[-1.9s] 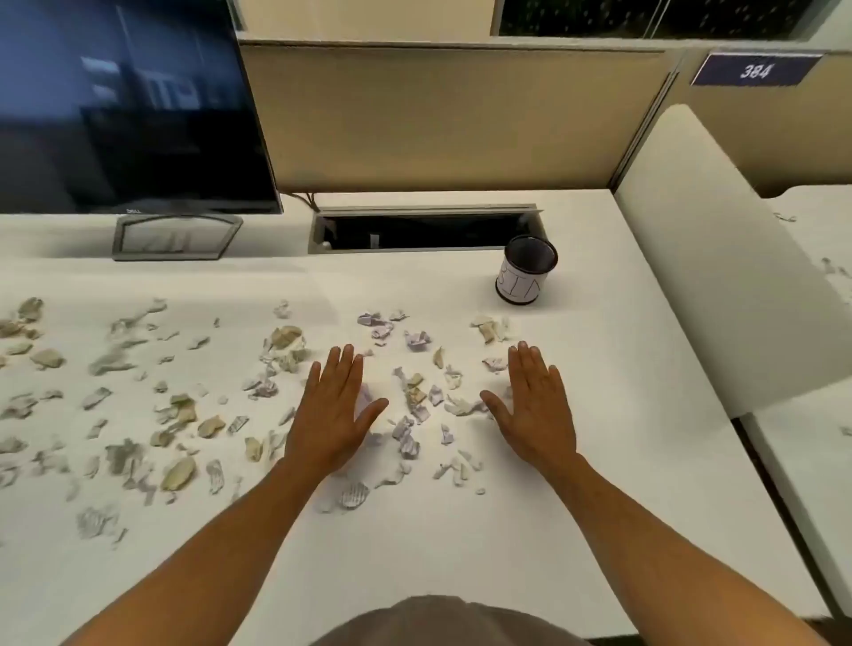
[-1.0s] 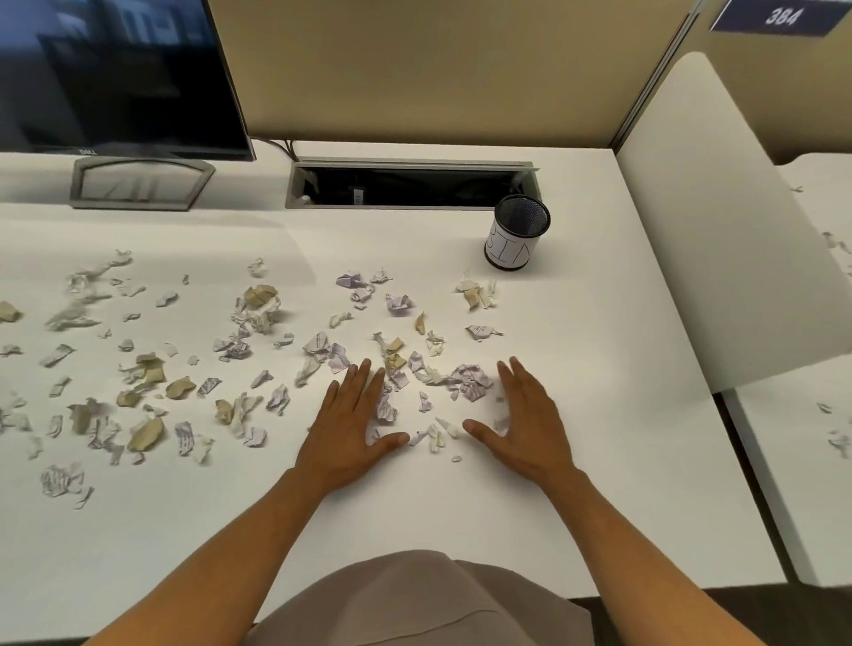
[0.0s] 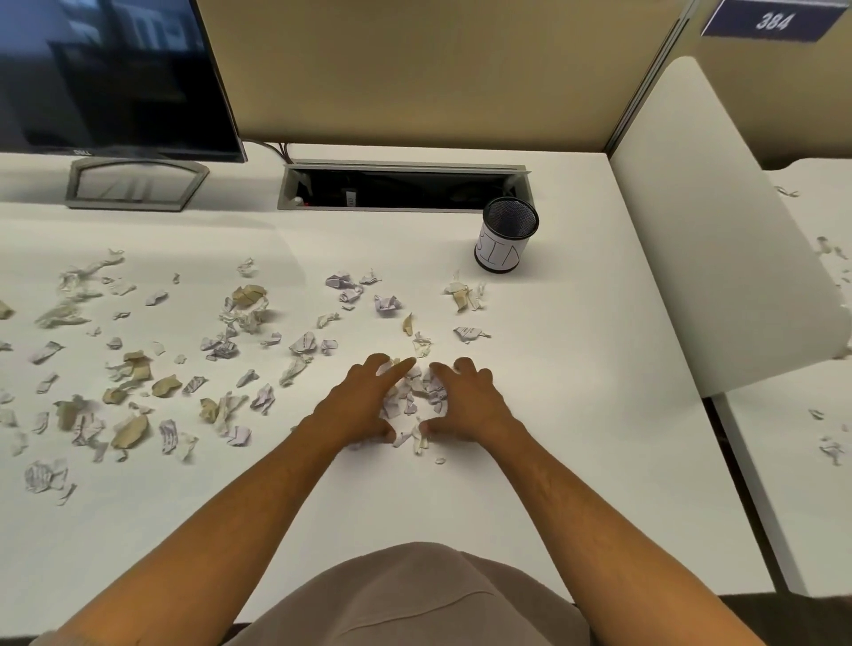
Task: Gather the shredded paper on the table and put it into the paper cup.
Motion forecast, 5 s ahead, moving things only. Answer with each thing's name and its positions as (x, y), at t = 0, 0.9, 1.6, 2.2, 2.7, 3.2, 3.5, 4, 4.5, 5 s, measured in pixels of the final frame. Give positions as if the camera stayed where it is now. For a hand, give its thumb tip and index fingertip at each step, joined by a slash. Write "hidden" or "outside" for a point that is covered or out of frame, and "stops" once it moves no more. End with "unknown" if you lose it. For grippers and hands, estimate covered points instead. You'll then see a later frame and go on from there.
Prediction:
bunch of paper scraps: (397, 397) (411, 395) (464, 251) (511, 220) (502, 231) (502, 231) (502, 231) (502, 231) (502, 231) hidden
bunch of paper scraps: (429, 390) (437, 403) (536, 260) (559, 219) (524, 204) (510, 232) (510, 232) (510, 232) (510, 232) hidden
bunch of lilac-white paper scraps: (350, 289) (350, 289) (350, 289) (350, 289) (350, 289) (350, 289) (350, 289) (349, 286) (387, 318) (394, 368)
bunch of cream paper scraps: (466, 296) (466, 296) (466, 296) (466, 296) (466, 296) (466, 296) (466, 296) (444, 308) (435, 326) (424, 362)
left hand: (395, 437)/(409, 358) (399, 400)/(406, 398) (476, 255)/(479, 247) (528, 200)/(524, 182) (491, 224)/(502, 206) (489, 224)/(487, 206) (420, 271)/(413, 255) (397, 316)/(384, 294) (404, 319)/(391, 287) (406, 388)/(400, 349)
right hand: (418, 426)/(435, 365) (449, 401)/(438, 396) (520, 266)/(524, 257) (542, 220)/(547, 212) (515, 209)/(523, 189) (538, 218)/(529, 212) (489, 281)/(492, 274) (441, 331)/(451, 296) (428, 333)/(434, 297) (421, 395)/(428, 341)

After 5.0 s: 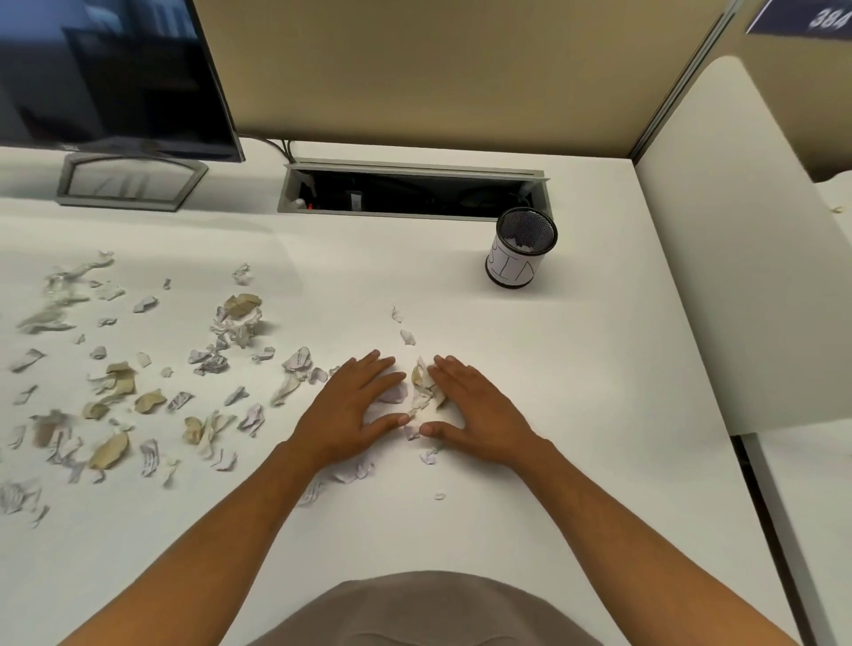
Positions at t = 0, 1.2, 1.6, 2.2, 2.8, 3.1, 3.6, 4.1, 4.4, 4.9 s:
bunch of lilac-white paper scraps: (393, 392) (387, 401) (390, 417) (386, 416) (430, 324) (494, 246) (536, 220) (520, 236) stops
bunch of cream paper scraps: (426, 385) (424, 399) (417, 410) (426, 409) (506, 330) (553, 280) (577, 266) (558, 228) (535, 221) (522, 238)
left hand: (405, 415)/(401, 371) (407, 463)/(395, 366) (396, 444)/(408, 400) (385, 418)/(389, 409) (445, 330)/(434, 319) (504, 255)/(497, 244) (547, 220)/(547, 210) (477, 236)/(475, 237) (435, 314)/(428, 297) (433, 333)/(423, 313)
right hand: (421, 423)/(432, 362) (412, 449)/(435, 362) (415, 442)/(412, 392) (446, 425)/(428, 418) (498, 341)/(497, 329) (541, 288)/(543, 277) (564, 269)/(568, 257) (552, 235)/(554, 226) (540, 224)/(534, 215) (555, 215)/(530, 206)

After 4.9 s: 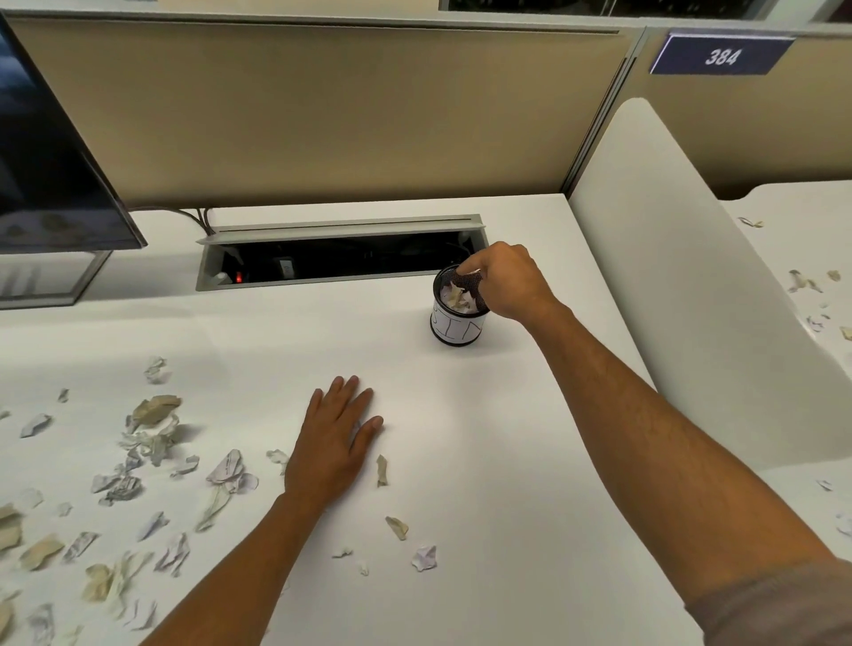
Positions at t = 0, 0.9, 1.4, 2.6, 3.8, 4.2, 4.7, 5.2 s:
bunch of white paper scraps: hidden hidden (346, 532) (233, 641) (236, 603) (238, 614) (231, 588) (371, 443)
bunch of white paper scraps: hidden (226, 480) (226, 480) (222, 490) (272, 554) (281, 576) (338, 547) (455, 435)
left hand: (377, 418)/(368, 389) (367, 453)/(369, 418) (332, 542)/(341, 499) (203, 591)/(175, 530) (244, 637)/(257, 568) (225, 628)/(238, 626) (217, 584)/(238, 571) (353, 452)/(374, 443)
right hand: (491, 275)/(464, 266) (416, 450)/(416, 413) (394, 531)/(397, 475) (215, 529)/(225, 459) (273, 607)/(271, 555) (294, 586)/(291, 586) (327, 554)/(332, 540) (451, 440)/(450, 436)

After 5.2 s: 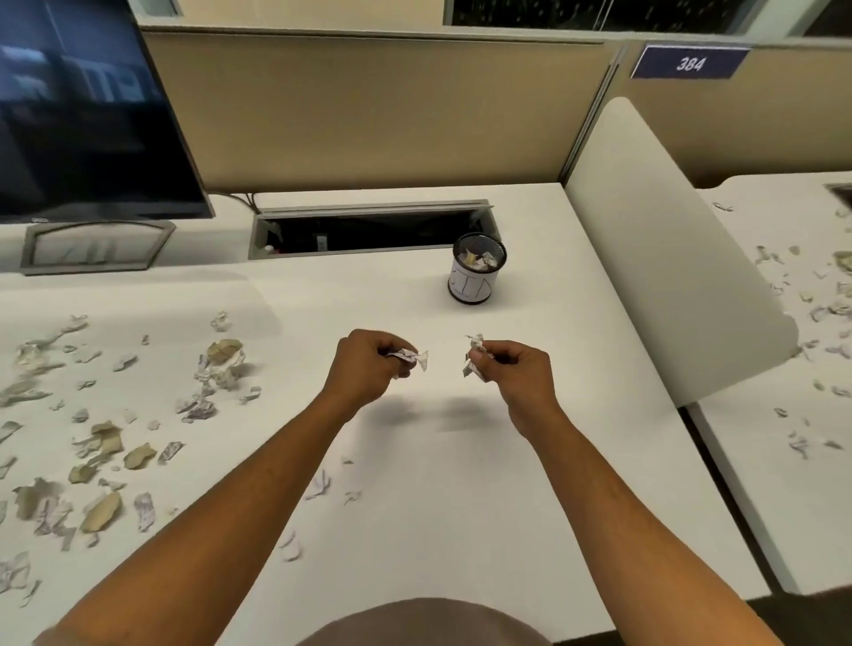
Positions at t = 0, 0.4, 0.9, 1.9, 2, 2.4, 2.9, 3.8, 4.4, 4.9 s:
bunch of white paper scraps: (410, 357) (490, 250) (489, 255) (472, 259) (472, 259) (472, 259) hidden hidden hidden hidden
bunch of white paper scraps: (475, 356) (529, 293) (532, 282) (477, 247) (477, 248) (473, 254) stops
left hand: (395, 367)/(412, 359) (483, 257)/(490, 249) (486, 252)/(493, 240) (418, 356)/(411, 344) (418, 356)/(411, 343) (418, 355)/(411, 340) (419, 354)/(412, 337) (415, 357)/(412, 339) (279, 429)/(277, 414) (163, 490)/(147, 457)
right hand: (472, 357)/(472, 355) (526, 293)/(523, 292) (529, 281)/(528, 280) (483, 250)/(478, 240) (483, 251)/(476, 240) (487, 251)/(474, 249) (474, 260)/(474, 261) (484, 243)/(468, 238) (369, 403)/(388, 365) (232, 517)/(268, 447)

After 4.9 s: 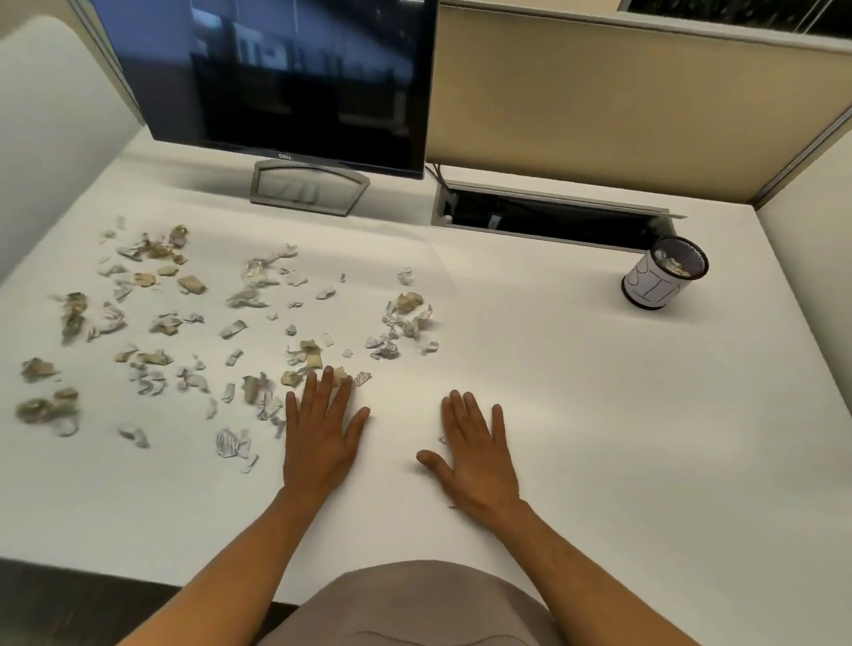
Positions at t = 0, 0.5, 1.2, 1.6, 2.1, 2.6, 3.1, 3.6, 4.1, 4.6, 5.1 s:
bunch of mixed paper scraps: (383, 346) (383, 346) (387, 349) (374, 378) (376, 378) (376, 378) (386, 396) (373, 395) (382, 397) (386, 397) (396, 387)
bunch of white and tan paper scraps: (409, 313) (409, 313) (396, 328) (390, 385) (410, 390) (409, 394) (402, 398) (413, 409) (399, 403) (404, 413) (475, 390)
left hand: (363, 411)/(345, 379) (365, 400)/(354, 373) (363, 397)/(354, 375) (363, 399)/(354, 378) (363, 400)/(355, 376) (362, 400)/(355, 375) (394, 416)/(390, 362) (358, 444)/(358, 362) (378, 426)/(399, 357) (383, 405)/(389, 389) (395, 394)/(395, 392)
right hand: (423, 451)/(448, 399) (405, 330)/(429, 299) (380, 324)/(385, 298) (382, 395)/(379, 356) (430, 504)/(449, 402) (392, 433)/(420, 359) (395, 427)/(403, 372) (433, 453)/(447, 396) (385, 429)/(396, 375) (411, 423)/(410, 420) (459, 401)/(462, 386)

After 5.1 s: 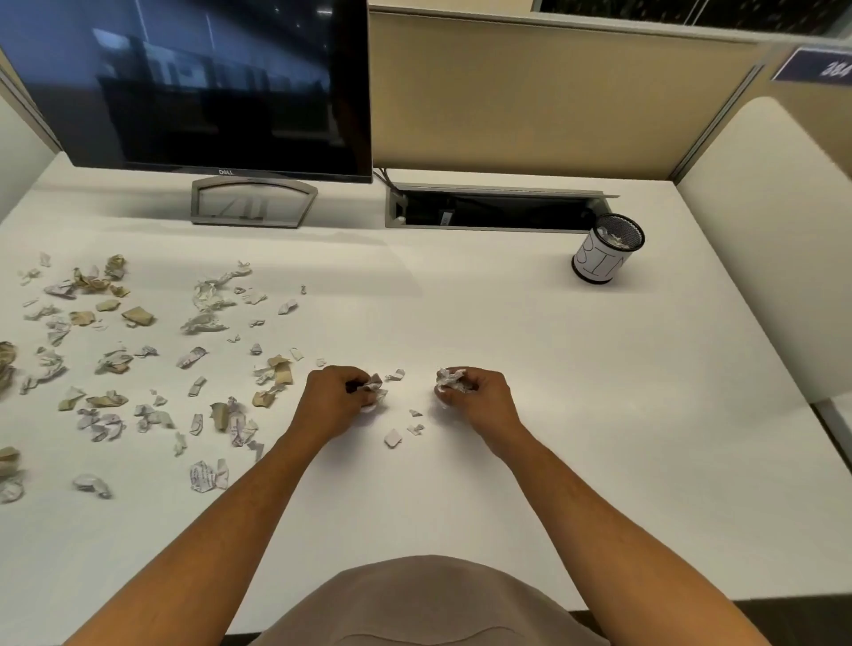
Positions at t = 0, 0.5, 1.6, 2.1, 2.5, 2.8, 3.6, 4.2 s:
bunch of mixed paper scraps: (373, 390) (454, 344) (625, 234) (620, 236) (610, 238) stops
bunch of white and tan paper scraps: (451, 381) (551, 352) (697, 256) (697, 243) (668, 218) (625, 222) (605, 237) (618, 239)
left hand: (373, 397)/(373, 396) (459, 350)/(458, 345) (630, 226)/(629, 219) (622, 220)/(628, 218) (600, 212)/(599, 210) (600, 223)/(596, 218) (602, 222)/(593, 218) (531, 268)/(528, 270)
right hand: (438, 394)/(438, 379) (535, 360)/(537, 351) (681, 262)/(685, 249) (677, 249)/(686, 236) (651, 228)/(654, 220) (622, 232)/(619, 211) (607, 235)/(605, 237) (605, 254)/(593, 241)

